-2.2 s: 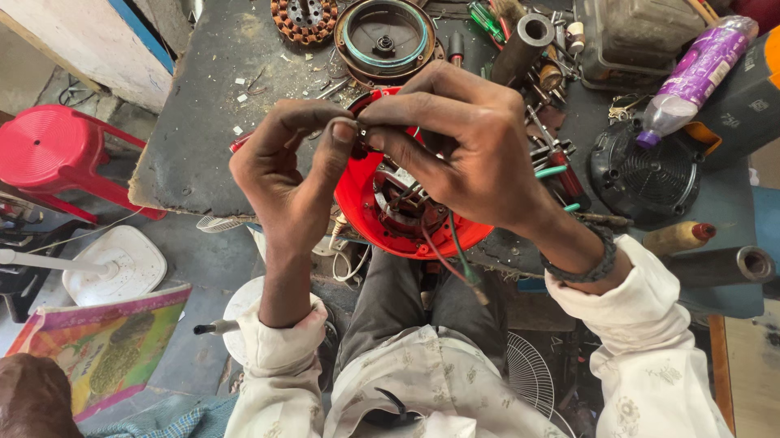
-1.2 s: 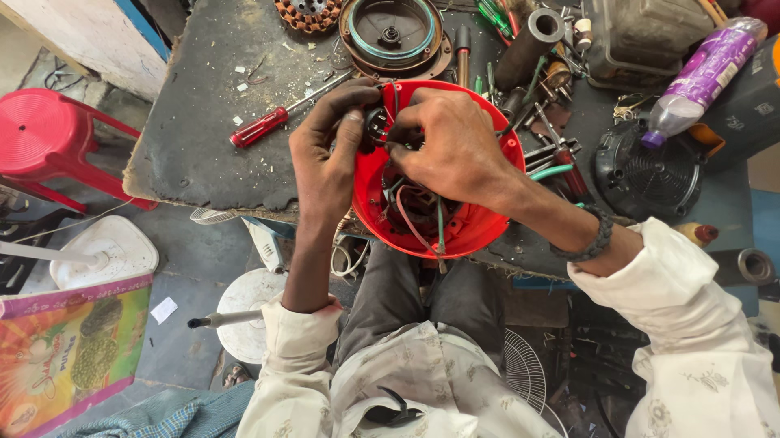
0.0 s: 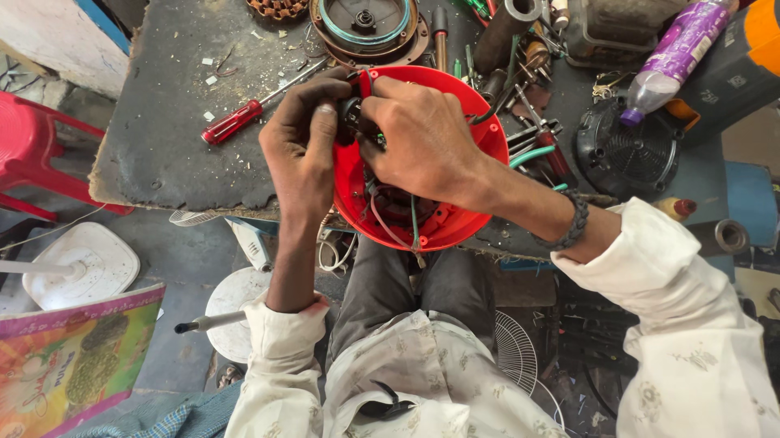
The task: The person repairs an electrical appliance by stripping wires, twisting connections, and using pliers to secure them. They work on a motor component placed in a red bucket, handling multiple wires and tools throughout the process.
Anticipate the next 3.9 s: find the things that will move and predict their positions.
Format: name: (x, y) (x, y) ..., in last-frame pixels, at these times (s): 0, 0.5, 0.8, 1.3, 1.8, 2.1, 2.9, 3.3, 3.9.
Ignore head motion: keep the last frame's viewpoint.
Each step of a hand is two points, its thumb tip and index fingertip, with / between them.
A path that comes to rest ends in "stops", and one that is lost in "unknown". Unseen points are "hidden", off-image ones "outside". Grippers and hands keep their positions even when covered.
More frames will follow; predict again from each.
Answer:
motor lead wires with dark sleeve: (392, 158) (434, 134) (434, 134) (434, 134) (414, 145) (402, 123) (385, 129) stops
left hand: (328, 102)/(342, 86) (325, 105)/(339, 87) (371, 126)/(377, 102) (361, 198)/(418, 166) (315, 115)/(328, 87) (334, 95)/(332, 55) (332, 101)/(336, 61) (331, 101)/(336, 63) (329, 107)/(336, 72)
right hand: (365, 143)/(372, 122) (492, 75)/(488, 59) (538, 86)/(537, 70) (508, 147)/(496, 126) (441, 184)/(434, 169) (376, 81)/(369, 65) (372, 121)/(376, 111) (362, 122)/(371, 122) (359, 118)/(367, 124)

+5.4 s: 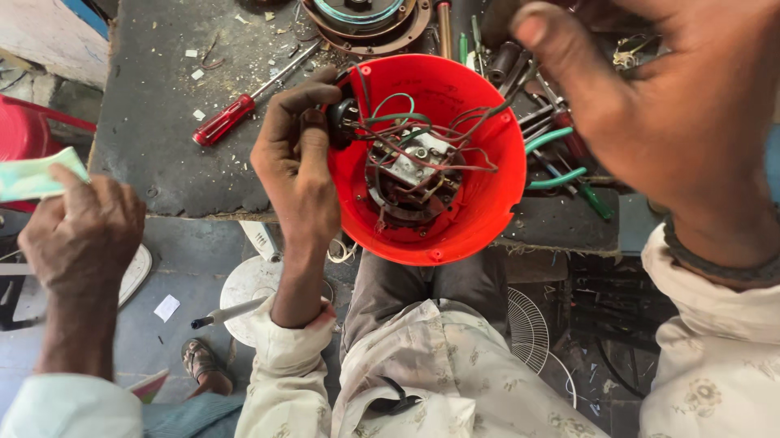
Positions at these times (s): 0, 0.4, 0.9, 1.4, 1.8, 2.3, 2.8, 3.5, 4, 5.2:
motor lead wires with dark sleeve: (451, 131) (451, 131) (451, 131) (451, 131) (454, 120) (450, 114) (448, 107) (439, 121) (431, 112) (456, 131)
left hand: (315, 118)/(331, 95) (321, 141)/(335, 123) (358, 245)/(369, 216) (342, 219)/(344, 201) (313, 188)/(315, 172) (291, 176)/(289, 158) (337, 118)/(342, 88) (361, 55)/(359, 57) (344, 85)/(346, 82) (341, 93)/(349, 53)
right hand: (519, 89)/(541, 70) (524, 173)/(532, 126) (590, 79)/(584, 67) (595, 67)/(605, 49) (530, 62)/(534, 53) (499, 56)/(497, 44) (450, 51)/(444, 10) (459, 62)/(442, 59) (448, 101)/(414, 75) (483, 184)/(481, 109)

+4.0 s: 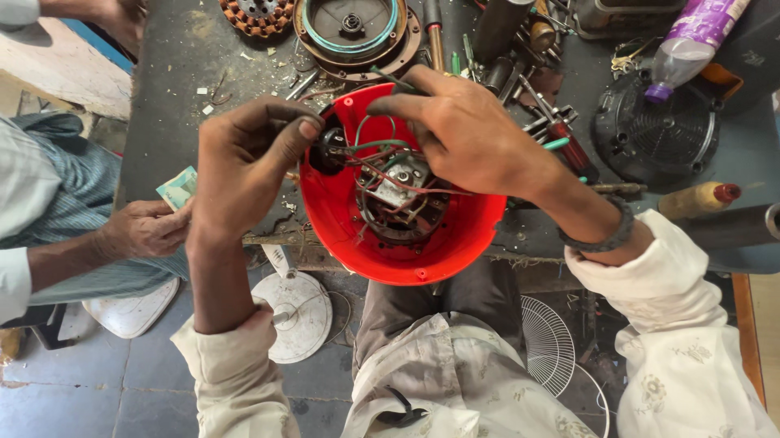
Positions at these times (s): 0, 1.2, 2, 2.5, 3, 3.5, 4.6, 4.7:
motor lead wires with dark sleeve: (408, 136) (430, 154) (417, 146) (435, 132) (408, 137) stops
left hand: (312, 126)/(316, 122) (309, 134)/(311, 99) (377, 177)/(369, 148) (357, 172)/(359, 166) (369, 70)/(371, 54) (369, 73)/(374, 56) (375, 93)/(381, 66) (375, 92)/(379, 67)
right hand: (416, 129)/(379, 108) (447, 209)/(436, 139) (450, 151)/(432, 130) (445, 49)/outside (401, 93)/(388, 67) (395, 95)/(391, 80) (400, 97)/(400, 81) (404, 95)/(399, 82)

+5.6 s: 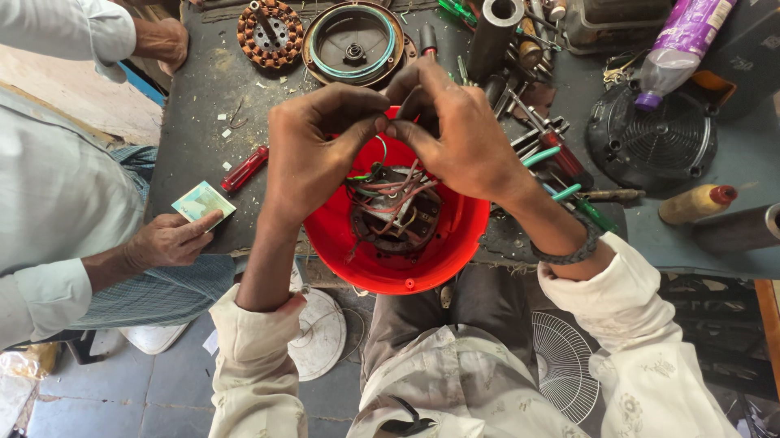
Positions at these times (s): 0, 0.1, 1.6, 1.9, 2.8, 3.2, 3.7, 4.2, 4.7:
left hand: (377, 120)/(382, 100) (374, 118)/(369, 106) (375, 118)/(374, 83) (371, 121)/(376, 95) (361, 120)/(371, 106) (383, 117)/(385, 96) (391, 132)/(387, 109) (363, 99)/(367, 92) (374, 118)/(374, 103)
right hand: (390, 124)/(393, 95) (387, 127)/(386, 95) (385, 136)/(389, 115) (385, 142)/(388, 121) (382, 147)/(384, 125) (394, 136)/(391, 120) (391, 133)/(400, 119) (388, 135)/(390, 118) (390, 128)/(391, 113)

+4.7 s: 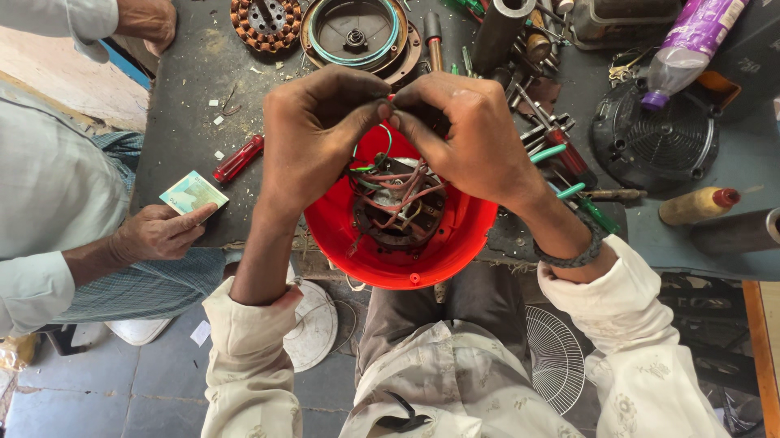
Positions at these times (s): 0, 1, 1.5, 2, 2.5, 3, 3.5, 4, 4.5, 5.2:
left hand: (379, 106)/(380, 91) (376, 117)/(388, 99) (374, 112)/(379, 89) (381, 113)/(385, 91) (380, 118)/(389, 96) (376, 119)/(389, 97) (388, 137)/(402, 109) (391, 143)/(416, 77) (391, 122)/(402, 90) (392, 125)/(391, 108)
right hand: (396, 117)/(398, 102) (403, 111)/(409, 84) (400, 119)/(402, 109) (402, 121)/(402, 113) (399, 126)/(404, 116) (398, 120)/(399, 101) (400, 138)/(394, 117) (406, 128)/(404, 105) (409, 135)/(406, 109) (410, 131)/(409, 110)

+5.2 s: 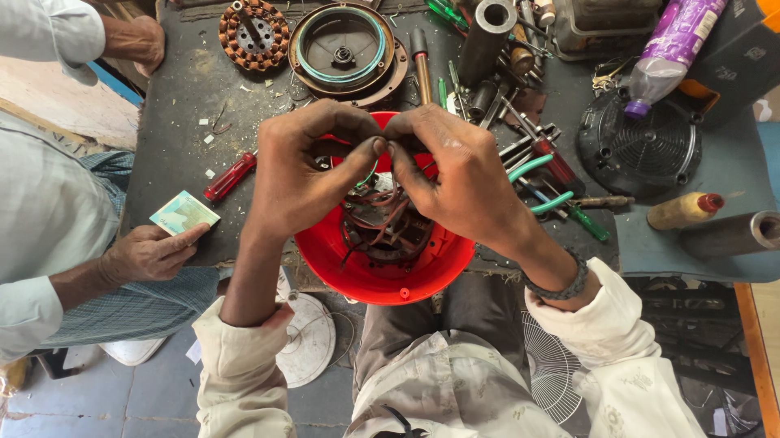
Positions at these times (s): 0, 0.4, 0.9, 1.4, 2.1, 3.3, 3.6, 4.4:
left hand: (374, 144)/(373, 127) (372, 135)/(373, 124) (374, 136)/(375, 117) (376, 134)/(374, 123) (372, 136)/(375, 124) (370, 144)/(370, 144) (371, 152)/(360, 151) (377, 142)/(375, 129)

